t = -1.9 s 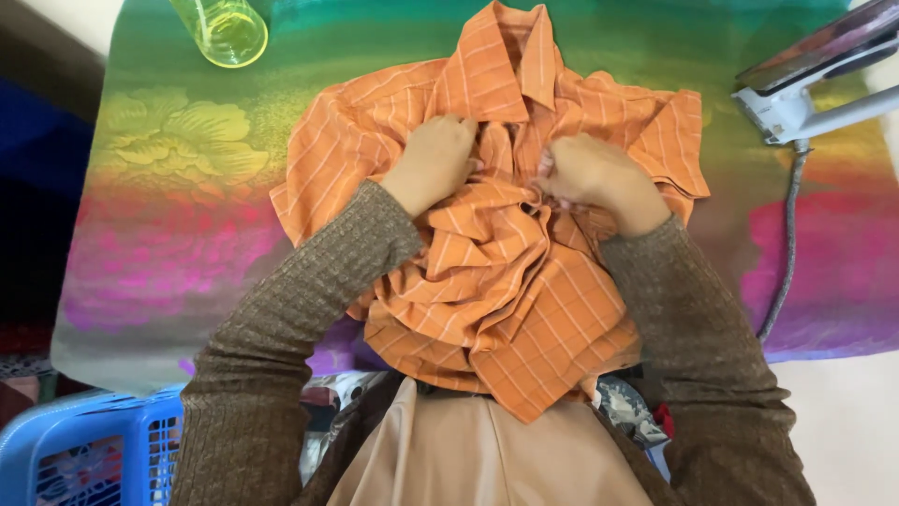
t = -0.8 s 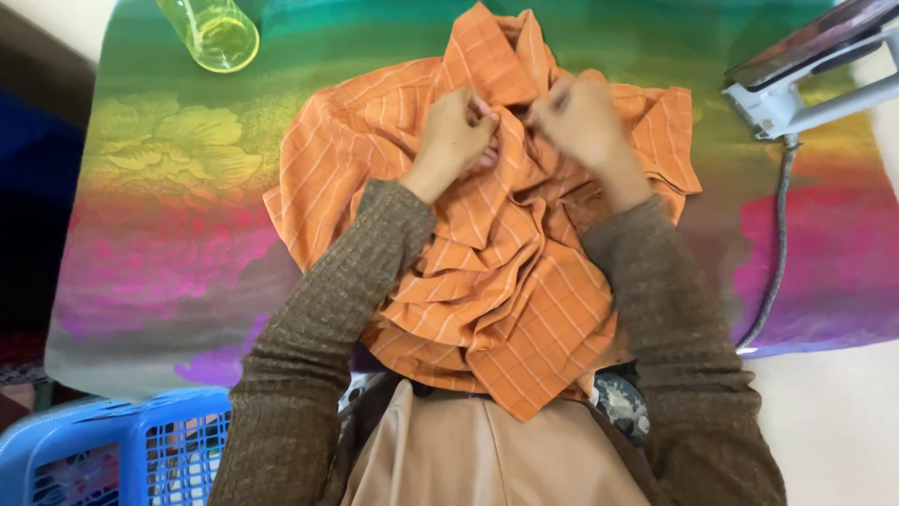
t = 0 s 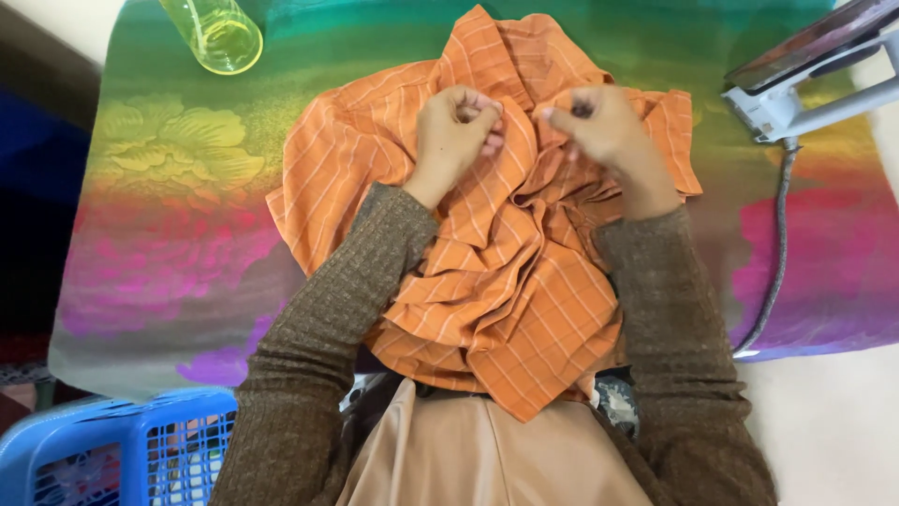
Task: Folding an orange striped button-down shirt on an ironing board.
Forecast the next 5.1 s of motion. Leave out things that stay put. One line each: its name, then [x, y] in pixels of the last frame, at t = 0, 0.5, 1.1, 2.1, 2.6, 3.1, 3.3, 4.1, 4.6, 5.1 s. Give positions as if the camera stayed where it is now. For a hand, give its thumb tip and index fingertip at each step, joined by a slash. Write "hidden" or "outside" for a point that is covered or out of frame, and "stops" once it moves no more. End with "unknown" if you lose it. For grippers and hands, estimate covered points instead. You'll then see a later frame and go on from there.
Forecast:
left hand: [495, 112]/[494, 113] [505, 117]/[505, 113] [500, 120]/[502, 123] [498, 126]/[507, 121] [507, 128]/[510, 126] [497, 125]/[499, 124] [499, 129]/[498, 124] [489, 88]/[487, 90] [474, 117]/[471, 104] [466, 120]/[470, 103]
right hand: [546, 116]/[565, 129] [536, 107]/[556, 112] [522, 120]/[539, 121] [523, 126]/[523, 127] [501, 139]/[508, 134] [511, 134]/[513, 133] [517, 134]/[518, 135] [535, 85]/[532, 118] [546, 103]/[541, 101] [563, 86]/[562, 89]

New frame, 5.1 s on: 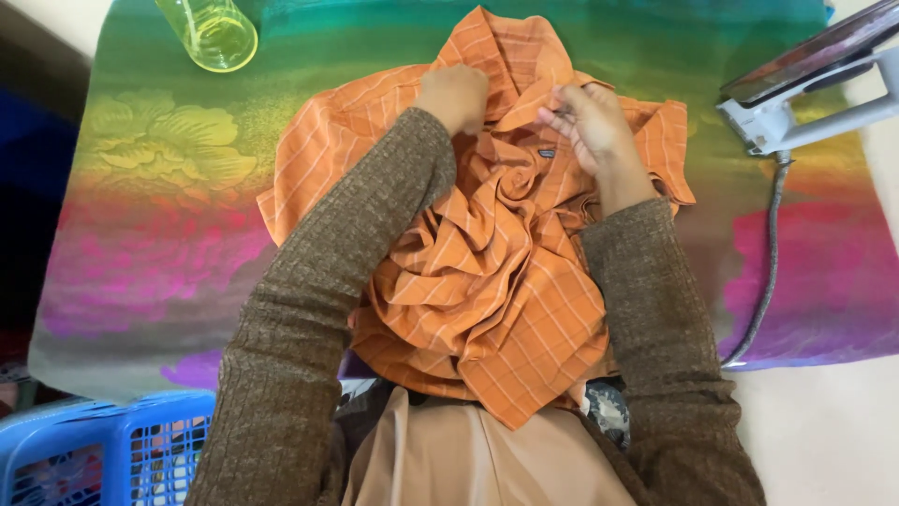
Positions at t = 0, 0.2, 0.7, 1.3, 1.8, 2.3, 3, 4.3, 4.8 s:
left hand: [461, 121]/[465, 104] [476, 108]/[468, 92] [515, 86]/[512, 91] [510, 100]/[513, 103] [500, 105]/[502, 105] [503, 104]/[504, 111] [499, 95]/[503, 101] [514, 48]/[511, 43] [441, 68]/[419, 39]
right hand: [558, 89]/[557, 93] [557, 87]/[557, 86] [528, 103]/[533, 109] [531, 104]/[526, 105] [520, 111]/[516, 111] [515, 113]/[516, 113] [523, 101]/[520, 98] [531, 67]/[550, 87] [588, 101]/[598, 91]

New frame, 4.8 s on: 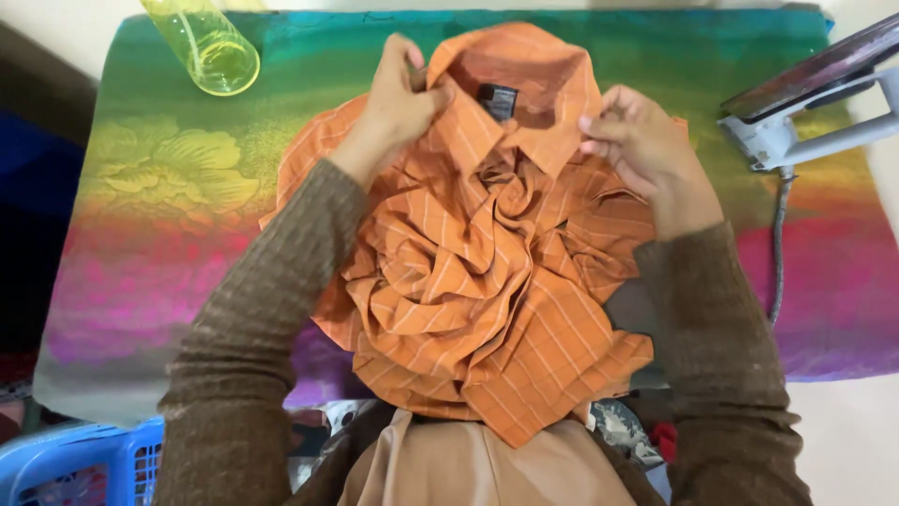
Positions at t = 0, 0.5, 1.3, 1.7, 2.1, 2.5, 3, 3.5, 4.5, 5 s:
orange striped button-down shirt: [485, 246] [482, 264] [479, 269] [480, 269] [478, 269] [477, 266] [477, 264] [484, 252] [481, 236] [489, 228]
left hand: [442, 95]/[420, 68] [431, 134]/[439, 126] [442, 116]/[449, 125] [436, 111]/[450, 125] [430, 108]/[447, 112] [435, 119]/[434, 113] [424, 118]/[413, 120] [388, 98]/[362, 74] [302, 180]/[296, 171] [149, 144]/[155, 129]
right hand: [587, 125]/[597, 115] [562, 152]/[578, 156] [587, 105]/[567, 112] [582, 116]/[574, 124] [564, 134]/[549, 123] [563, 137]/[559, 101] [562, 128]/[563, 104] [617, 93]/[616, 72] [663, 163]/[715, 200] [651, 131]/[628, 118]

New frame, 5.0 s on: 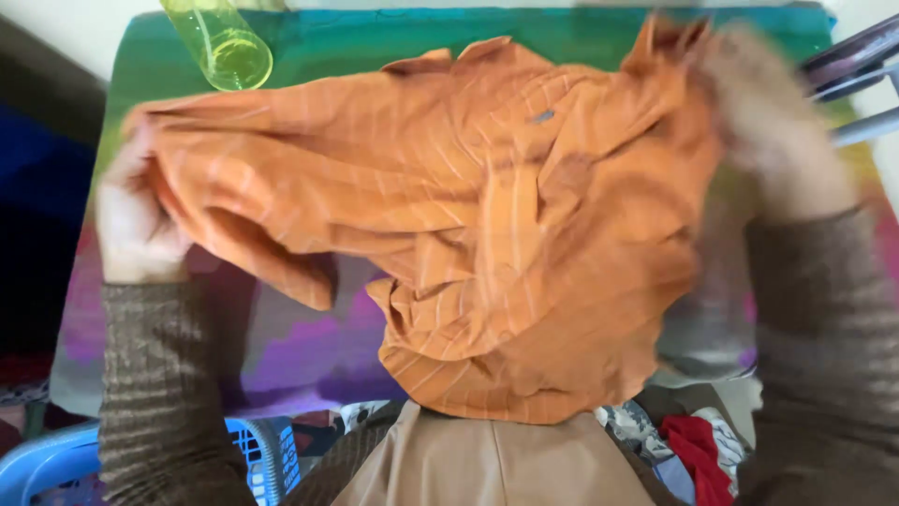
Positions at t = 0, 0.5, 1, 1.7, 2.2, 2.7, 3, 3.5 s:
orange striped button-down shirt: [492, 211] [438, 147] [420, 148] [478, 211] [476, 220] [485, 222] [497, 222] [488, 232]
left hand: [148, 130]/[155, 115] [186, 193]/[208, 185] [201, 177]/[220, 158] [223, 320]/[235, 327] [236, 335]/[241, 340] [261, 330]/[250, 306] [199, 344]/[203, 276] [244, 343]/[252, 323]
right hand: [657, 109]/[633, 96] [519, 44]/[514, 35] [586, 230]/[581, 211] [781, 298]/[775, 285] [762, 324]/[799, 313] [726, 300]/[744, 284] [872, 263]/[875, 276] [753, 288]/[740, 269]

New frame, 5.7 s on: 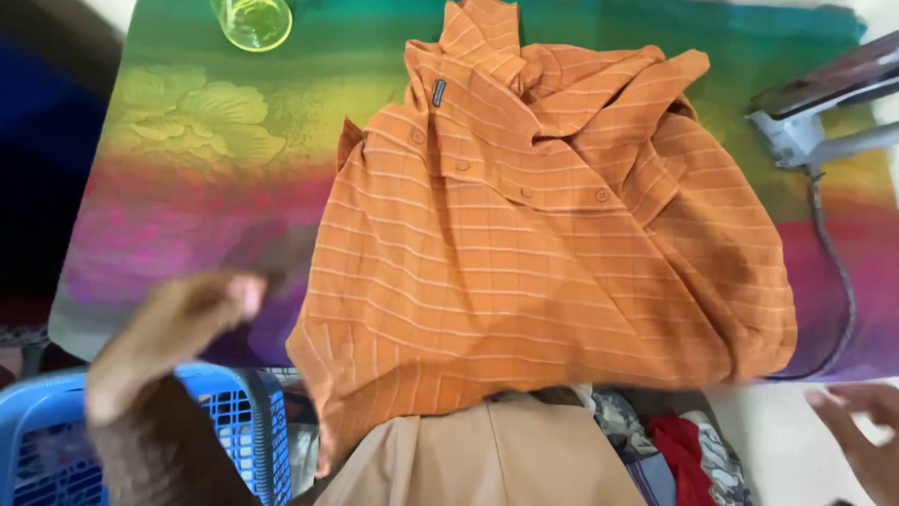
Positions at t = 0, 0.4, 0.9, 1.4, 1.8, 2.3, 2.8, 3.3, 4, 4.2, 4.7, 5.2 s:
orange striped button-down shirt: [534, 239] [525, 247] [532, 240] [486, 227] [490, 230] [478, 245] [493, 228] [499, 227] [503, 226] [503, 220] [501, 211] [502, 210]
left hand: [256, 307]/[257, 307] [369, 174]/[374, 175] [371, 131]/[366, 131] [235, 99]/[216, 108] [384, 89]/[369, 75] [373, 70]/[340, 59] [310, 23]/[293, 20] [348, 40]/[314, 65] [358, 74]/[320, 65] [329, 4]/outside [345, 17]/[301, 28] [310, 18]/[299, 12]
right hand: [804, 393]/[817, 389] [645, 290]/[647, 278] [576, 112]/[597, 85] [711, 32]/[722, 50] [720, 59]/[742, 64] [661, 252]/[638, 214] [773, 98]/[770, 86] [657, 141]/[678, 191] [677, 140]/[673, 132] [793, 21]/[781, 23] [716, 48]/[756, 26] [739, 49]/outside

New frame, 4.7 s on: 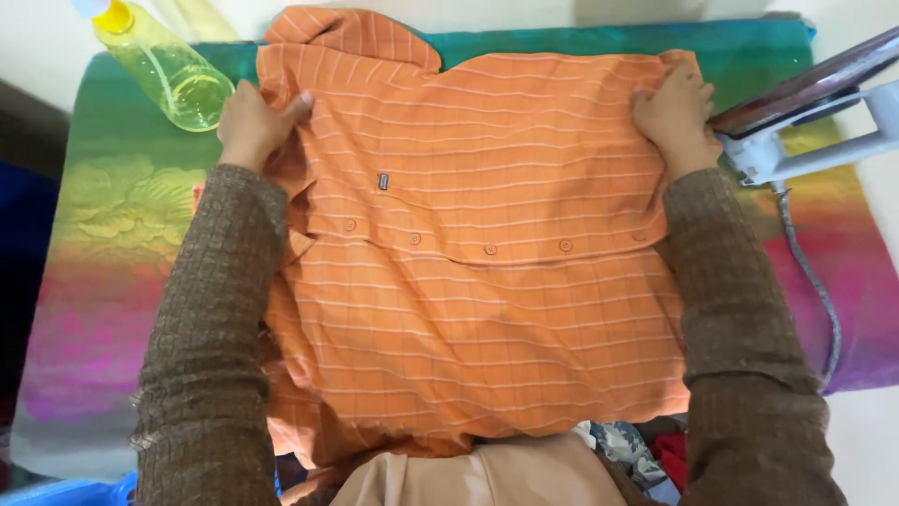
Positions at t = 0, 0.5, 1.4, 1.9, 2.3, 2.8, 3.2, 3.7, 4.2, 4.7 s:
orange striped button-down shirt: [471, 253] [472, 252] [477, 250] [474, 251] [471, 255] [468, 262] [453, 274] [457, 271] stops
clothes iron: [805, 119] [805, 119] [805, 119] [805, 119] [805, 119] [805, 119] [805, 119] [788, 144] [817, 149] [834, 134]
left hand: [302, 91]/[261, 104] [269, 95]/[258, 91] [236, 168]/[201, 174] [217, 260]/[192, 234] [241, 326]/[242, 292] [248, 387]/[259, 365] [138, 437]/[155, 425] [147, 396]/[120, 382] [245, 241]/[212, 207] [270, 131]/[254, 150]
right hand: [643, 89]/[674, 68] [664, 88]/[697, 35] [446, 80]/[442, 55] [436, 39]/[433, 5] [490, 146]/[488, 110] [717, 347]/[743, 356] [731, 375]/[738, 373] [794, 161]/[825, 150] [884, 148]/[856, 162] [703, 145]/[714, 152]

